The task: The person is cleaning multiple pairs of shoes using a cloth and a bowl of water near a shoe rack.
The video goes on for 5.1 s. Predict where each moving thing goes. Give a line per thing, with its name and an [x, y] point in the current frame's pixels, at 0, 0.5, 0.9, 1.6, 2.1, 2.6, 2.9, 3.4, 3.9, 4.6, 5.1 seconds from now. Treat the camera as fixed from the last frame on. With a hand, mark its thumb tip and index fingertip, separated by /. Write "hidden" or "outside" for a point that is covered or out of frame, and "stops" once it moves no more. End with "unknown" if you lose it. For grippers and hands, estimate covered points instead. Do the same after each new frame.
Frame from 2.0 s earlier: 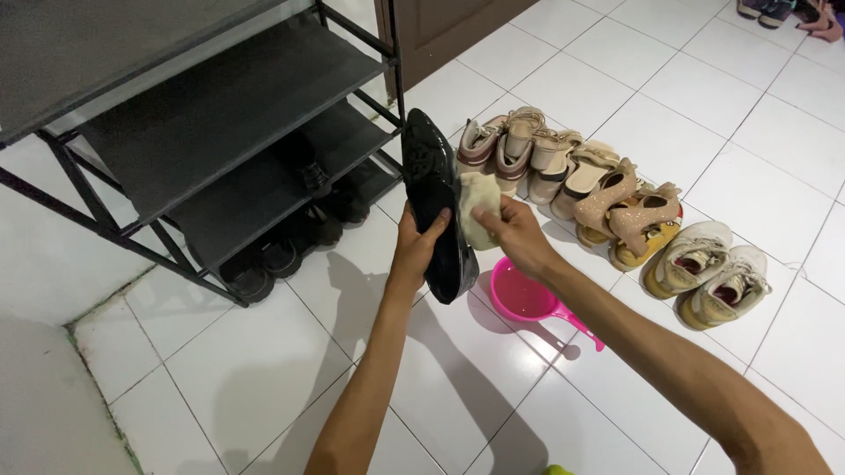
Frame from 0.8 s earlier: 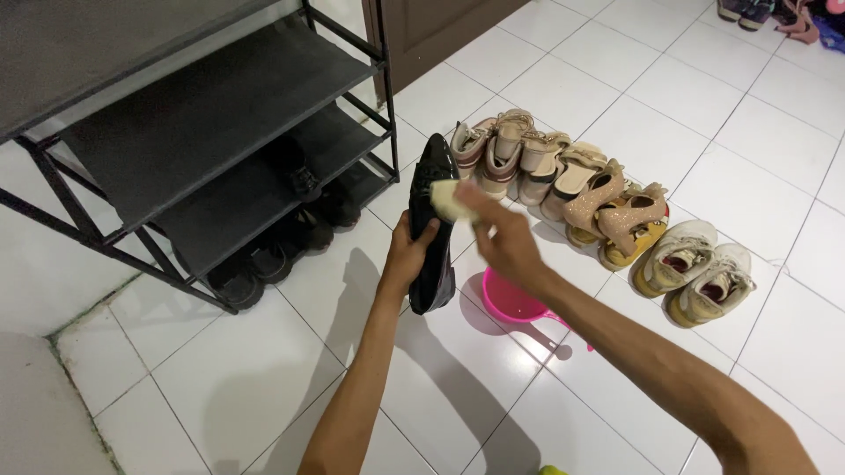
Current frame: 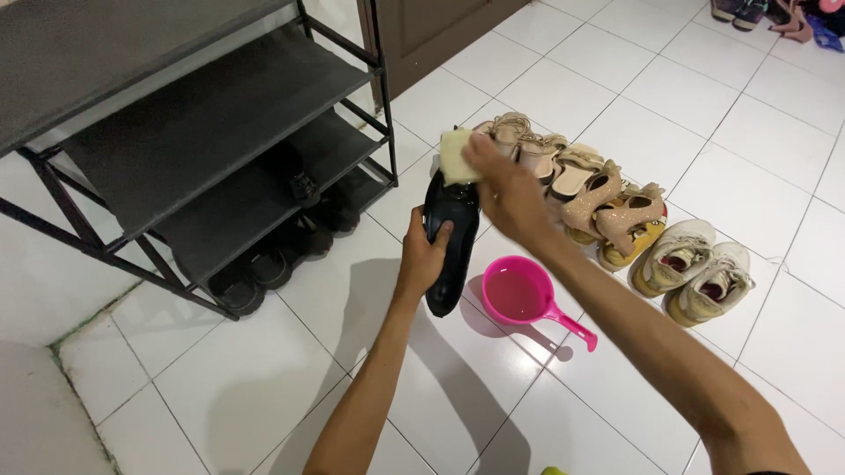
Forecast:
glossy black pointed shoe: [450, 227] [457, 230] [459, 234] [462, 221] [450, 224] [456, 215] [453, 216] [457, 211] [449, 186] [437, 88] [415, 83]
pale yellow cloth: [457, 156] [467, 148] [458, 181] [466, 154] [434, 183] [445, 162] [449, 155] [448, 158] [481, 120] outside [421, 130]
left hand: [447, 222]/[439, 211] [448, 226]/[442, 212] [447, 226]/[440, 211] [450, 225]/[442, 204] [426, 192]/[423, 180] [450, 210]/[441, 186] [452, 216]/[443, 188] [453, 209]/[442, 178] [444, 186]/[430, 151] [426, 86]/[419, 29] [393, 67]/[379, 33]
right hand: [485, 177]/[463, 152] [487, 176]/[474, 139] [479, 191]/[452, 182] [485, 179]/[467, 154] [452, 204]/[429, 191] [469, 185]/[445, 167] [479, 168]/[455, 149] [481, 169]/[457, 147] [497, 129]/[488, 98] [484, 27]/outside [454, 148]/[425, 128]

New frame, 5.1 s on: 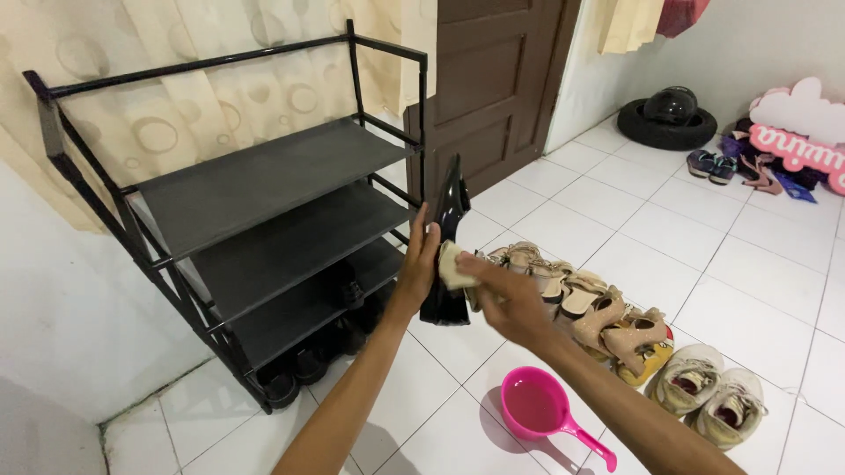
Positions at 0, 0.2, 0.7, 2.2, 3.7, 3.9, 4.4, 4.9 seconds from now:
glossy black pointed shoe: [449, 235] [455, 243] [433, 232] [465, 259] [457, 263] [470, 272] stops
pale yellow cloth: [454, 267] [492, 210] [455, 293] [461, 257] [459, 281] [472, 269] [461, 265] [468, 259]
left hand: [435, 226]/[425, 204] [444, 230]/[430, 211] [425, 219]/[407, 205] [438, 245]/[448, 235] [427, 246]/[444, 239] [443, 250]/[455, 243] [433, 244]/[447, 240] [437, 247]/[446, 240]
right hand: [477, 280]/[457, 266] [504, 224]/[497, 207] [476, 308]/[453, 303] [471, 286]/[449, 263] [466, 305]/[455, 290] [481, 263]/[473, 267] [462, 289]/[449, 280] [467, 277]/[466, 271]

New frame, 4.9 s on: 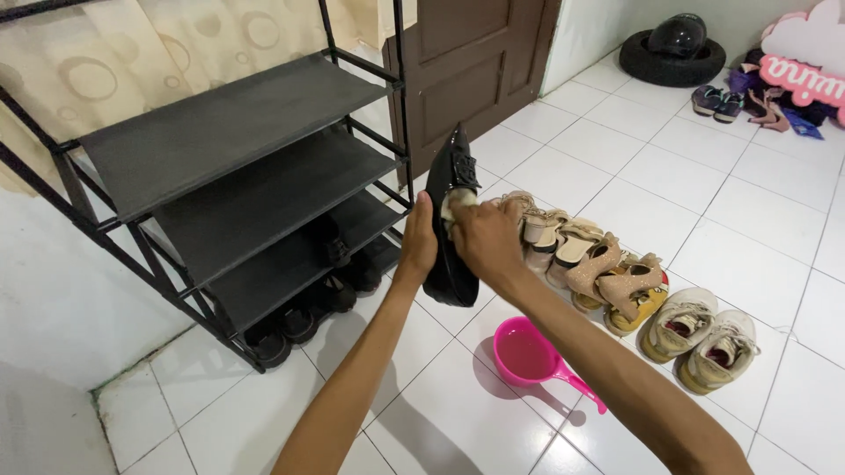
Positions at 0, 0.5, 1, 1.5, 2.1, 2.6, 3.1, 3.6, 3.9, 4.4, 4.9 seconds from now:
glossy black pointed shoe: [452, 216] [435, 191] [442, 195] [441, 192] [441, 195] [430, 187] [448, 212] [458, 222] [455, 223] [458, 228] [458, 237]
pale yellow cloth: [456, 205] [443, 255] [444, 246] [447, 241] [468, 269] [444, 256] [461, 185] [449, 179] [445, 200] [455, 178] [454, 184]
left hand: [422, 193]/[432, 185] [402, 187]/[413, 168] [405, 186]/[431, 169] [405, 186]/[418, 163] [401, 198]/[427, 169] [391, 191]/[413, 163] [429, 192]/[432, 166] [442, 208]/[442, 182] [446, 211]/[446, 183] [442, 215]/[448, 188] [445, 223]/[449, 202]
right hand: [454, 224]/[454, 218] [450, 279]/[452, 282] [451, 247]/[433, 244] [448, 264]/[450, 259] [476, 259]/[465, 267] [452, 274]/[449, 276] [467, 204]/[462, 190] [469, 192]/[464, 171] [463, 217]/[455, 208] [470, 197]/[458, 177] [472, 203]/[458, 186]

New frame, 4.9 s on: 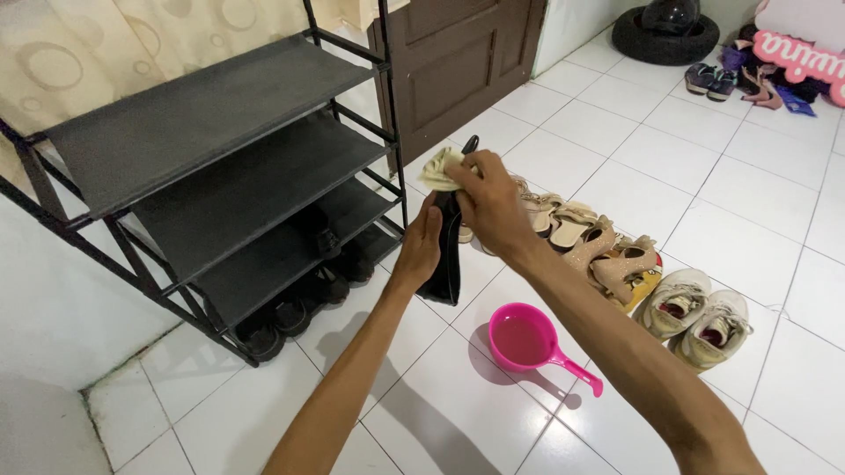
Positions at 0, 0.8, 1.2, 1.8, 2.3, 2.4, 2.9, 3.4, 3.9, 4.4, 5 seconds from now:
glossy black pointed shoe: [448, 224] [443, 209] [443, 213] [435, 197] [440, 228] [430, 225] [429, 224] [412, 199] [426, 187] [419, 194] [405, 177]
pale yellow cloth: [442, 169] [468, 148] [473, 169] [476, 164] [445, 165] [443, 199] [462, 188] [458, 229] [467, 212] [461, 173] [469, 203]
left hand: [433, 210]/[438, 188] [436, 195]/[430, 170] [438, 195]/[430, 168] [412, 175]/[406, 158] [428, 184]/[433, 192] [415, 178]/[422, 193] [411, 177]/[422, 188] [383, 157]/[396, 168] [418, 177]/[430, 164] [408, 173]/[418, 177] [398, 158]/[389, 168]
right hand: [461, 189]/[446, 171] [469, 153]/[472, 144] [475, 181]/[475, 170] [483, 165]/[476, 159] [448, 191]/[438, 171] [447, 206]/[435, 196] [457, 191]/[452, 181] [434, 255]/[440, 234] [454, 233]/[453, 225] [465, 182]/[456, 167] [476, 208]/[465, 197]

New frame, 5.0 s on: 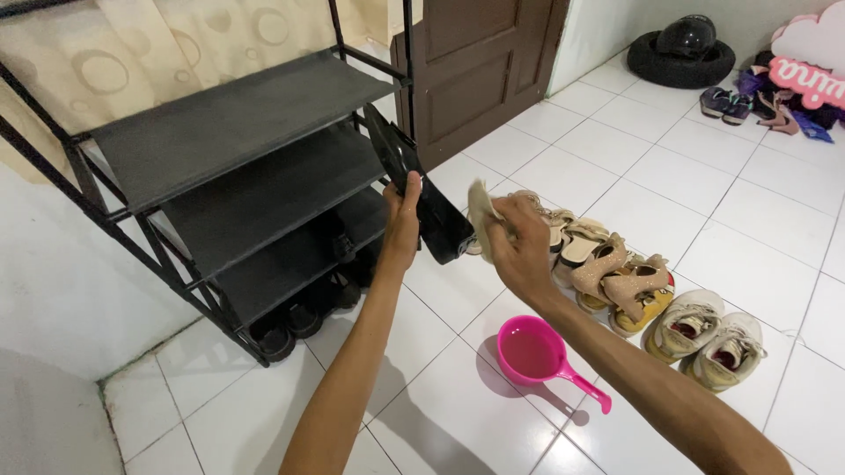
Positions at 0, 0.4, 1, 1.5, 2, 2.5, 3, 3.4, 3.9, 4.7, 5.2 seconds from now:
glossy black pointed shoe: [421, 190] [415, 178] [421, 183] [418, 180] [417, 186] [413, 186] [413, 196] [416, 204] [450, 211] [450, 219] [472, 227]
pale yellow cloth: [482, 215] [452, 230] [463, 246] [462, 240] [464, 244] [460, 243] [461, 256] [496, 245] [505, 235] [494, 255] [479, 209]
left hand: [415, 171]/[405, 181] [435, 177]/[410, 188] [423, 169]/[406, 183] [418, 166]/[400, 179] [415, 170]/[402, 184] [422, 174]/[402, 184] [402, 177]/[396, 191] [390, 174]/[406, 177] [421, 189]/[445, 188] [423, 198]/[444, 199] [453, 209]/[460, 199]
right hand: [489, 220]/[479, 210] [457, 252]/[442, 236] [472, 269]/[457, 252] [473, 260]/[455, 244] [474, 269]/[454, 250] [466, 264]/[449, 245] [470, 275]/[451, 260] [495, 250]/[491, 233] [510, 236]/[505, 223] [500, 256]/[488, 253] [483, 235]/[465, 218]

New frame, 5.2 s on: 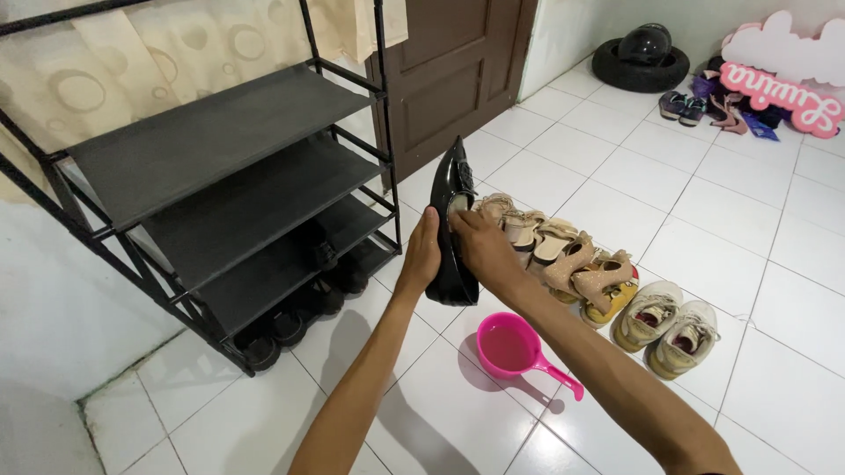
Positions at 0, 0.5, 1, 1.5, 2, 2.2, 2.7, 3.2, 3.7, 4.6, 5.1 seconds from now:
glossy black pointed shoe: [452, 224] [449, 229] [452, 222] [432, 212] [446, 212] [463, 222] [448, 220] [440, 225] [434, 220] [430, 219] [443, 225]
pale yellow cloth: [458, 207] [468, 302] [457, 227] [442, 271] [473, 235] [468, 206] [451, 222] [496, 187] [431, 223] [486, 178] [462, 187]
left hand: [432, 207]/[440, 197] [428, 213]/[437, 196] [428, 208]/[438, 191] [406, 205]/[416, 189] [424, 200]/[434, 183] [451, 203]/[457, 188] [425, 204]/[431, 192] [425, 205]/[426, 195] [412, 214]/[420, 185] [433, 207]/[426, 195] [422, 201]/[426, 206]
right hand: [463, 232]/[445, 215] [460, 293]/[453, 302] [457, 238]/[450, 224] [457, 285]/[448, 284] [487, 232]/[480, 225] [473, 231]/[454, 209] [462, 253]/[446, 236] [507, 193]/[499, 200] [449, 249]/[424, 223] [482, 181]/[475, 186] [457, 211]/[454, 184]

